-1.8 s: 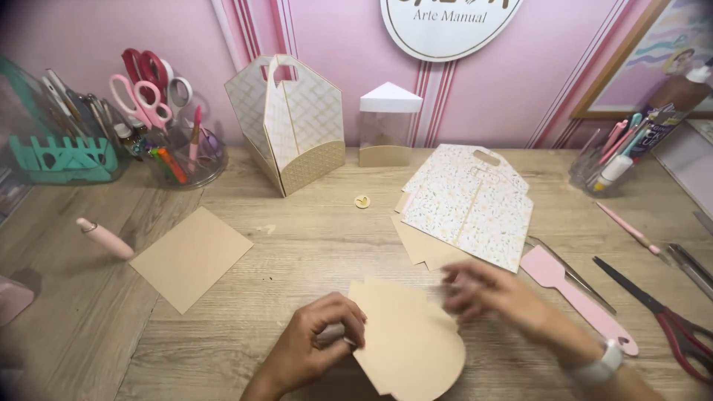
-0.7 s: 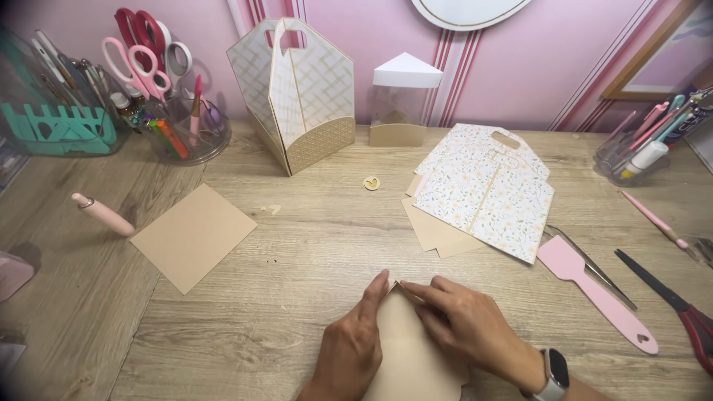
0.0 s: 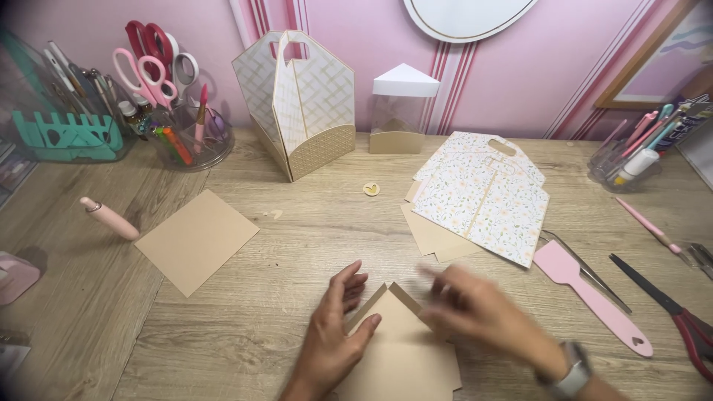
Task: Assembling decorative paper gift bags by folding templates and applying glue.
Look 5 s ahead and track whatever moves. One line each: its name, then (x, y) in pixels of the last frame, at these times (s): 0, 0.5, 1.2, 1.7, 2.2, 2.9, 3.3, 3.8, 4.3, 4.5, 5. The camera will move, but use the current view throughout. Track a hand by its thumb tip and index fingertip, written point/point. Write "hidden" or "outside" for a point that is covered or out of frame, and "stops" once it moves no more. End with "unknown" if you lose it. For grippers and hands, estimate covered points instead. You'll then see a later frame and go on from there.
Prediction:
plain kraft base template with tabs: (399, 356) (394, 346) (407, 351) (407, 351) (407, 351) (407, 351) (407, 351) (414, 349) (400, 351) stops
floral bag panel with handle: (482, 200) (477, 200) (478, 194) (484, 210) (452, 209) (287, 260) (323, 300) (307, 270) stops
white glue bottle with yellow tip: (636, 166) (636, 166) (636, 166) (636, 166) (636, 166) (653, 163) (562, 204) (464, 273) (485, 297) (466, 288) (460, 284)
left hand: (377, 317)/(357, 263) (410, 371)/(405, 334) (425, 192)/(429, 177) (486, 212)/(470, 162) (448, 232)/(452, 226) (282, 254)/(273, 240) (403, 369)/(380, 320) (373, 363)/(388, 349) (442, 358)/(445, 326) (441, 358)/(439, 324) (436, 369)/(431, 318)
right hand: (432, 306)/(422, 267) (509, 207)/(550, 166) (548, 180)/(542, 169) (510, 235)/(499, 177) (509, 219)/(516, 179) (640, 151)/(662, 161) (556, 210)/(555, 199) (444, 321)/(452, 264) (474, 308)/(473, 291) (456, 296)/(460, 295) (446, 289)/(465, 297)

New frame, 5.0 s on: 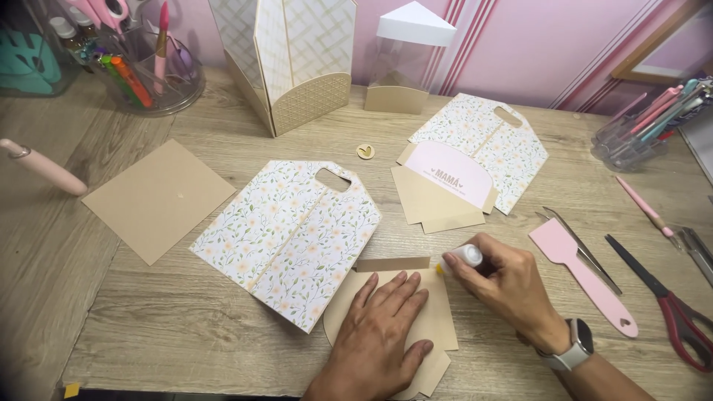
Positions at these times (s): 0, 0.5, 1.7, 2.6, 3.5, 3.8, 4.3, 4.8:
white glue bottle with yellow tip: (461, 258) (456, 261) (476, 297) (473, 342) (462, 270) (474, 328) (474, 319) (467, 291)
right hand: (446, 263)/(466, 272) (442, 266)/(460, 273) (464, 301)/(475, 309) (457, 345)/(464, 339) (448, 276)/(455, 276) (456, 334)/(462, 328) (461, 334)/(469, 336) (455, 295)/(457, 290)

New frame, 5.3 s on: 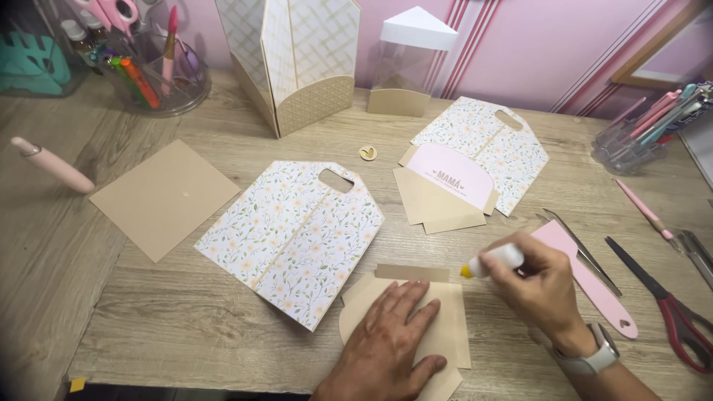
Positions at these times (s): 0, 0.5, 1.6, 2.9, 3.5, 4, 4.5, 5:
white glue bottle with yellow tip: (495, 261) (472, 270) (465, 259) (399, 251) (399, 262) (460, 266) (439, 263) (403, 252)
right hand: (479, 264)/(485, 265) (455, 272)/(466, 271) (453, 261)/(471, 270) (390, 259)/(399, 256) (388, 270)/(410, 271) (448, 277)/(456, 275) (428, 271)/(435, 270) (399, 252)/(410, 253)

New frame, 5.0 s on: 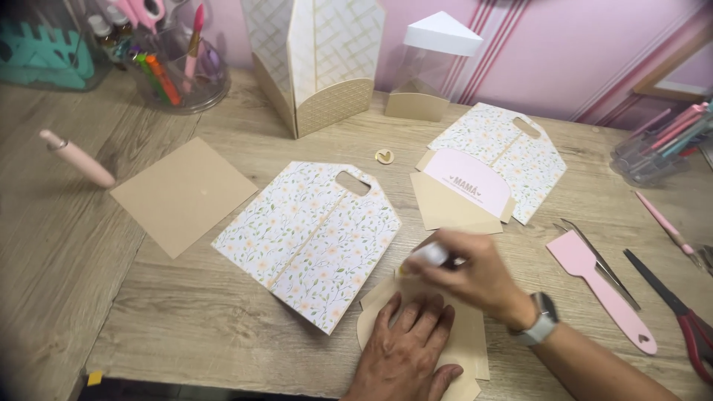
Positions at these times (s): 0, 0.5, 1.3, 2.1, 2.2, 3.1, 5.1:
plain kraft base template with tabs: (424, 336) (429, 334) (430, 329) (451, 333) (450, 332) (438, 331) (438, 331)
floral bag panel with handle: (313, 237) (313, 237) (313, 237) (313, 237) (313, 237) (313, 237) (533, 321)
white glue bottle with yellow tip: (424, 258) outside (666, 159) stops
left hand: (459, 370)/(450, 310) (419, 372)/(428, 350) (424, 360)/(434, 349) (460, 367)/(432, 257) (461, 369)/(426, 251) (290, 255)/(278, 216) (456, 388)/(456, 363)
right hand: (417, 258)/(428, 260) outside (508, 273)/(499, 237) (461, 366)/(512, 279) (461, 365)/(510, 278) (493, 295)/(487, 235) (530, 327)/(582, 322)

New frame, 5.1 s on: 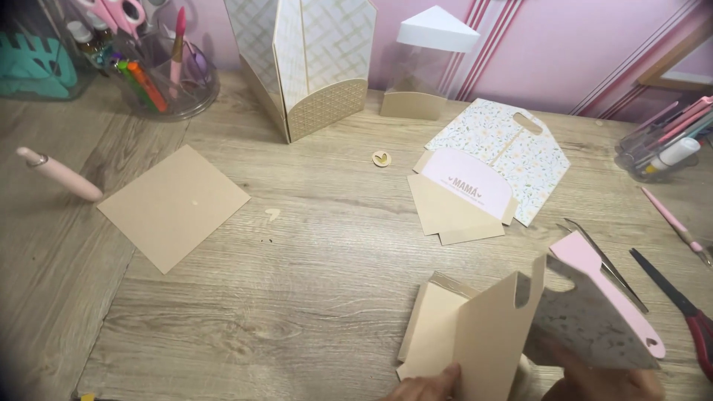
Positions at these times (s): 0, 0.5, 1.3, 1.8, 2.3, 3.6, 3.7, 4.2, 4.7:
plain kraft base template with tabs: (437, 340) (437, 340) (435, 363) (434, 371) (443, 396) outside outside outside (470, 390)
floral bag panel with handle: (535, 329) (548, 342) (535, 312) (531, 314) (523, 310) (527, 324) (527, 323) (531, 326) (471, 307)
left hand: (458, 398)/(458, 370) outside/(418, 325) (428, 400)/(431, 259) outside/(433, 266) outside/(434, 273) (447, 395)/(443, 287) (446, 396)/(443, 286) (446, 397)/(441, 285) (412, 394)/(438, 281)
right hand: (532, 338)/(586, 334) (506, 400)/(556, 357) (472, 372)/(547, 316) (461, 377)/(540, 323) (458, 393)/(542, 319) (436, 397)/(519, 335) (434, 396)/(517, 336) (433, 399)/(527, 331) (508, 368)/(543, 300)

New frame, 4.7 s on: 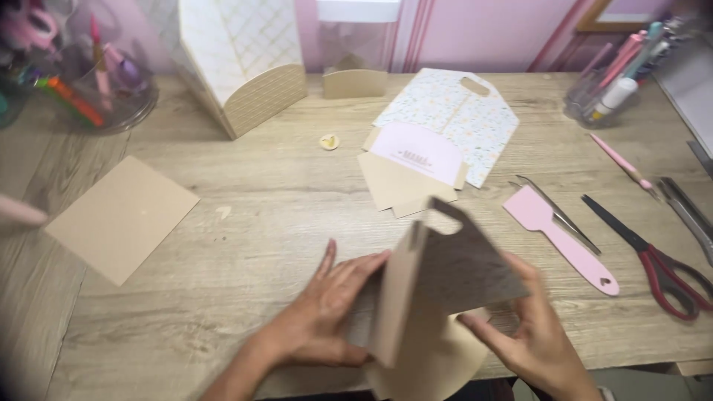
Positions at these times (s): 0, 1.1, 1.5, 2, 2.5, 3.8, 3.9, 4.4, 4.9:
plain kraft base template with tabs: (429, 351) (405, 331) (402, 330) (417, 339) (415, 342) (413, 338) (414, 336) (411, 343) (410, 345)
floral bag panel with handle: (432, 273) (404, 266) (415, 264) (427, 274) (427, 271) (422, 265) (422, 264) (428, 267) (429, 263)
left hand: (375, 364)/(386, 251) (345, 342)/(374, 249) (344, 343)/(376, 254) (343, 348)/(379, 257) (345, 346)/(378, 252) (343, 348)/(378, 253) stops
right hand: (464, 324)/(494, 255) (440, 298)/(453, 303) (428, 295)/(435, 293) (426, 291)/(430, 290) (424, 291)/(433, 296) (470, 307)/(475, 299) (459, 307)/(463, 298) (440, 302)/(456, 312) (417, 286)/(436, 294)

